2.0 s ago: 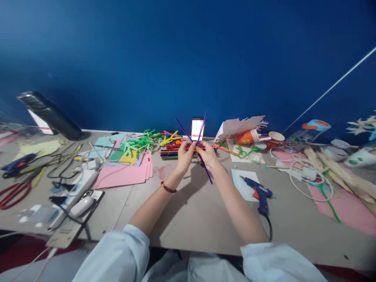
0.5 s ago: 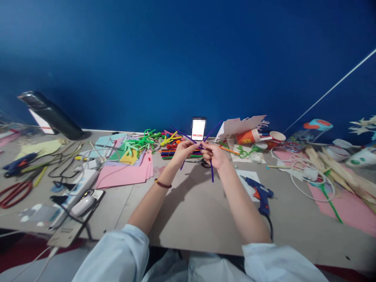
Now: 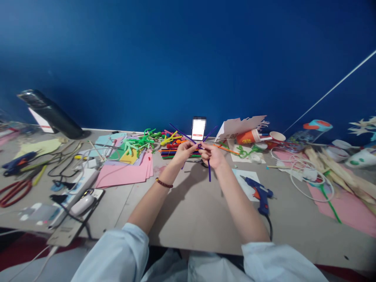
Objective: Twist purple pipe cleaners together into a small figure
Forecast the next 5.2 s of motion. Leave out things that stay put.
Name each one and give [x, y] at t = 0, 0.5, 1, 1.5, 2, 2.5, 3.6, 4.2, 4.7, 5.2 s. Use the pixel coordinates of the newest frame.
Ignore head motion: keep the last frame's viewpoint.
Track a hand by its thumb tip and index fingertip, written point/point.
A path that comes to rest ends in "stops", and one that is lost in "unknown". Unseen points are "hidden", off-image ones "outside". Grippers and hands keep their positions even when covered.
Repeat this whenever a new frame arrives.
purple pipe cleaners: [200, 145] [199, 143] [198, 143] [201, 143] [203, 142] [201, 142] [193, 178] [195, 182] [195, 184] [193, 179]
left hand: [200, 145]/[195, 149] [197, 142]/[196, 145] [193, 138]/[190, 146] [200, 144]/[198, 145] [201, 144]/[200, 144] [198, 144]/[199, 142] [191, 182]/[192, 182] [196, 203]/[198, 184] [188, 190]/[195, 190] [181, 181]/[184, 181]
right hand: [200, 143]/[205, 145] [200, 141]/[205, 144] [200, 140]/[205, 144] [203, 140]/[207, 144] [205, 142]/[204, 141] [204, 142]/[203, 141] [211, 145]/[209, 144] [200, 179]/[199, 179] [199, 178]/[197, 175] [197, 179]/[196, 179]

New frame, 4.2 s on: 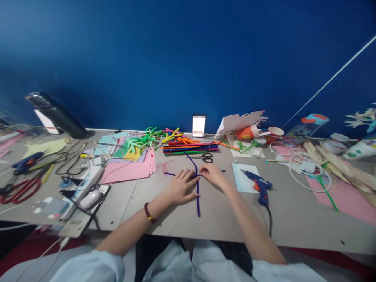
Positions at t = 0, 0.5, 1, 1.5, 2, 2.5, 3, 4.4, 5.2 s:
purple pipe cleaners: [197, 176] [197, 178] [195, 174] [191, 176] stops
left hand: [198, 196]/[200, 178] [191, 184]/[197, 184] [183, 176]/[186, 176] [189, 177]/[189, 176] [186, 174]/[186, 177] [184, 173]/[186, 174] [188, 177]/[190, 179] stops
right hand: [202, 173]/[200, 174] [201, 173]/[198, 170] [199, 173]/[198, 174] [194, 176]/[193, 177] [196, 174]/[196, 177] [194, 176]/[194, 176] [194, 178]/[192, 176] [193, 176]/[190, 177] [192, 176]/[189, 178]

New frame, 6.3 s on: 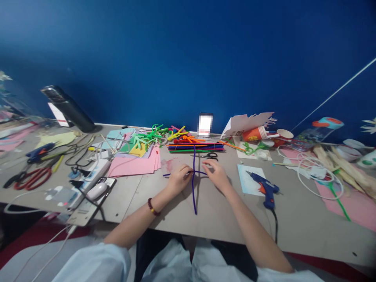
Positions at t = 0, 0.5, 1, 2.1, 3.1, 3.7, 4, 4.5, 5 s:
purple pipe cleaners: [194, 172] [194, 172] [194, 173] [196, 173] [204, 165] [209, 163] [209, 164] [204, 168] [194, 185]
left hand: [191, 172]/[193, 173] [192, 173]/[195, 173] [193, 174]/[195, 175] [193, 173]/[195, 173] [196, 175]/[198, 178] [194, 177]/[195, 177] [192, 177]/[195, 177] [193, 177]/[199, 183] [194, 175]/[193, 177]
right hand: [204, 166]/[202, 164] [197, 172]/[195, 173] [197, 173]/[195, 175] [196, 173]/[198, 176] [204, 163]/[206, 168] [209, 160]/[210, 164] [209, 160]/[210, 164] [203, 167]/[205, 170] [193, 185]/[195, 186]

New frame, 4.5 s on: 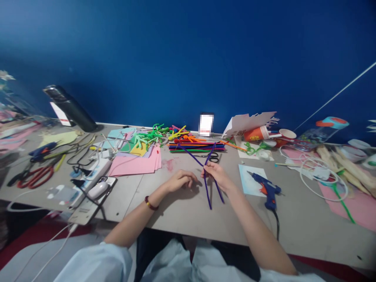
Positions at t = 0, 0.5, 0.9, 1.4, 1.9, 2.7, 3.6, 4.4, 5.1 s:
purple pipe cleaners: [204, 168] [194, 185] [194, 183] [198, 175] [201, 172] [205, 166] [201, 166] [203, 164] [196, 170]
left hand: [194, 177]/[199, 183] [194, 175]/[194, 177] [194, 169]/[194, 173] [196, 176]/[196, 176] [193, 171]/[191, 172] [186, 162]/[189, 160] [199, 178]/[199, 179] [190, 176]/[191, 170] [190, 170]/[193, 170]
right hand: [204, 167]/[205, 170] [193, 185]/[195, 186] [192, 182]/[196, 184] [197, 175]/[199, 177] [201, 169]/[203, 172] [204, 167]/[207, 167] [201, 166]/[201, 165] [204, 165]/[205, 168] [196, 171]/[197, 173]

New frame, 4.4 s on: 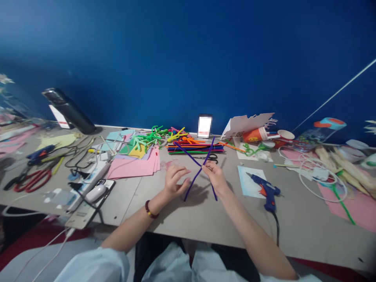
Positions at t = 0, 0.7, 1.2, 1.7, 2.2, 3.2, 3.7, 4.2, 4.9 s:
purple pipe cleaners: [202, 166] [194, 172] [195, 172] [196, 171] [195, 173] stops
left hand: [188, 178]/[190, 172] [189, 172]/[192, 172] [191, 174]/[193, 174] [192, 176]/[194, 177] [191, 174]/[193, 176] [188, 175]/[191, 177] [184, 171]/[187, 168] [186, 172]/[190, 172] [190, 176]/[193, 175]
right hand: [202, 166]/[204, 170] [194, 172]/[196, 175] [195, 172]/[197, 175] [198, 170]/[199, 171] [197, 172]/[197, 173] [196, 179]/[194, 179] [195, 175]/[196, 177] [194, 179]/[195, 179] [196, 175]/[197, 175]

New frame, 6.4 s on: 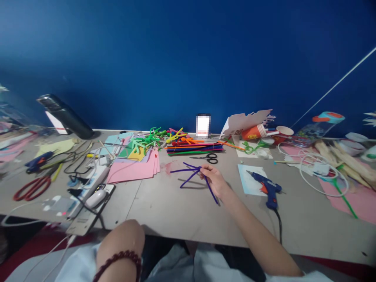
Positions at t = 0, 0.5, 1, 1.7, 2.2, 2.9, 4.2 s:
purple pipe cleaners: [199, 169] [244, 152] [221, 158] [197, 164] [199, 167] stops
right hand: [201, 170]/[202, 169] [249, 157]/[250, 156] unknown

